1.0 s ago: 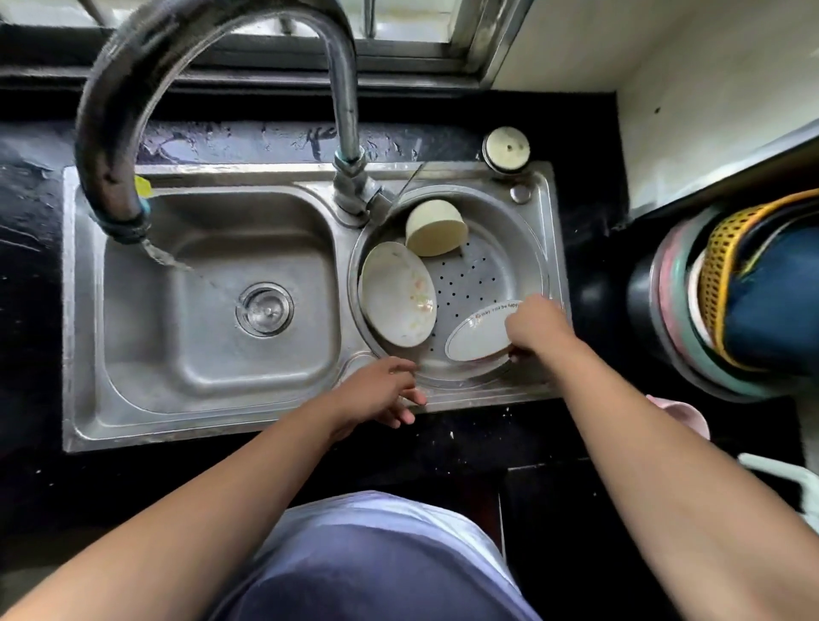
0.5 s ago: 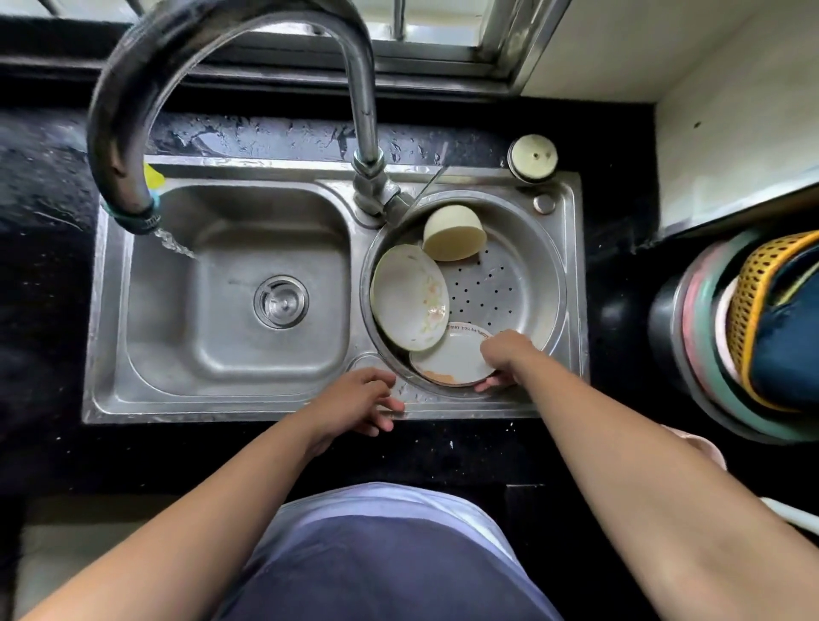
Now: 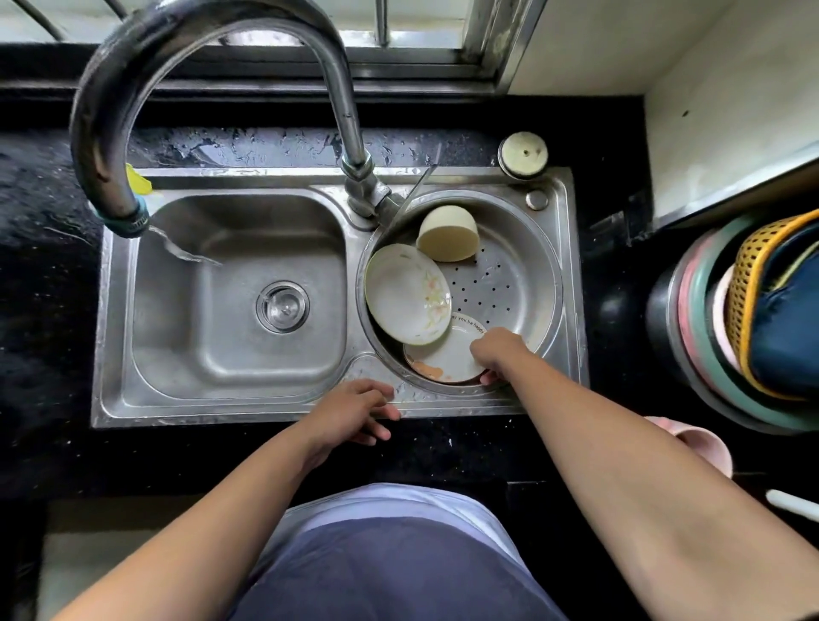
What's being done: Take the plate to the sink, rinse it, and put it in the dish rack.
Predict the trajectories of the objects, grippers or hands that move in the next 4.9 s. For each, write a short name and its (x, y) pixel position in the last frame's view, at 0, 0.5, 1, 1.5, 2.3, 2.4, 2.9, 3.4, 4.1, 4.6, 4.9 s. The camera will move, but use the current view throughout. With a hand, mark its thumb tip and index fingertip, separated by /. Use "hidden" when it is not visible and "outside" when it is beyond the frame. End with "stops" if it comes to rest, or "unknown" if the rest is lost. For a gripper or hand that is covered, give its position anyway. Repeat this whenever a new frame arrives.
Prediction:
small white plate with orange print: hidden hidden outside outside outside outside outside outside outside (257, 499) (250, 367)
left hand: (377, 397)/(394, 394) (358, 420)/(372, 424) (300, 568)/(309, 577) outside outside outside outside outside outside (208, 529)/(214, 500) (203, 397)/(207, 378)
right hand: (483, 346)/(480, 352) (502, 361)/(521, 357) outside outside outside outside outside outside outside (308, 482)/(311, 479) (388, 344)/(384, 327)

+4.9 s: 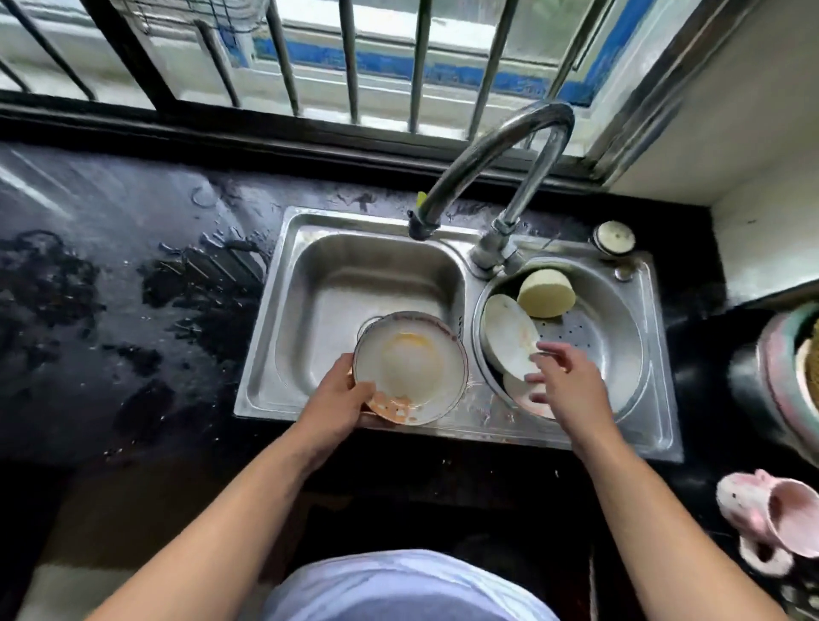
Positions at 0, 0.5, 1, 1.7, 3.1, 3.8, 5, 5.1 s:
small white plate with orange print: (409, 369) (406, 317) (405, 308) (385, 306) (394, 325) (363, 316) (561, 335) (601, 338)
left hand: (370, 389)/(377, 372) (377, 338)/(378, 321) (379, 330)/(379, 315) (366, 335)/(358, 313) (366, 348)/(371, 346) (340, 333)/(340, 313) (433, 360)/(443, 368) (428, 386)/(439, 386)
right hand: (539, 360)/(533, 347) (514, 276)/(529, 268) (504, 290)/(517, 258) (402, 325)/(406, 318) (518, 295)/(510, 278) (510, 297)/(515, 287) (610, 338)/(603, 346) (648, 339)/(648, 337)

